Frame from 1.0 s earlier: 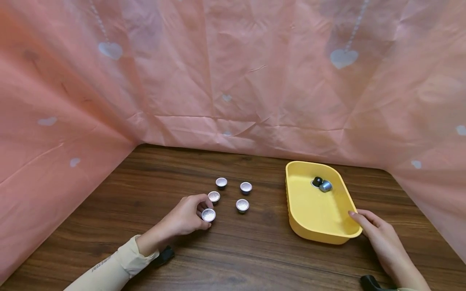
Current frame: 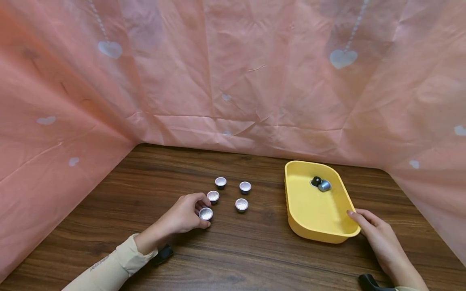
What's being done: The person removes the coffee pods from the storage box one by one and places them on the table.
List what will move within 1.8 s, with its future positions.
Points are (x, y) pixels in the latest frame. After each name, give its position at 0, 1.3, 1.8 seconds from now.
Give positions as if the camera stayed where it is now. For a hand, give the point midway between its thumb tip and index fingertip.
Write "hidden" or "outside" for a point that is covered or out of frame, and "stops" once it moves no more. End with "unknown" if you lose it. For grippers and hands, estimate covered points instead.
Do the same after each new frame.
left hand: (214, 218) (200, 166) unknown

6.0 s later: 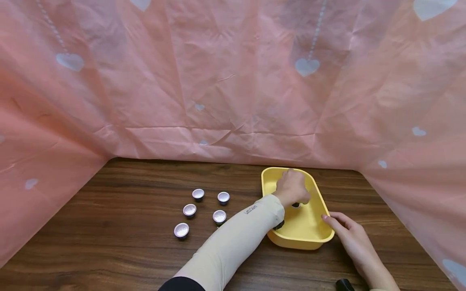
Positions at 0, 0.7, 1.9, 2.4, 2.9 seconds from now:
black coffee pod with silver lid: (296, 204) (295, 203) (293, 201) (289, 198) (285, 196)

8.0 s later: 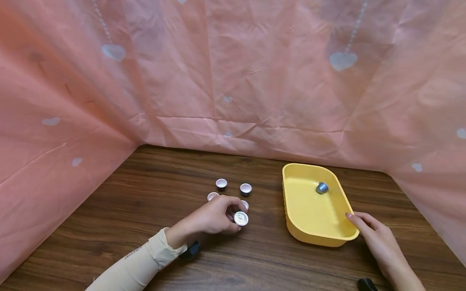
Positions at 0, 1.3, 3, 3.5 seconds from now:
left hand: (246, 223) (241, 228) (238, 172) (279, 163)

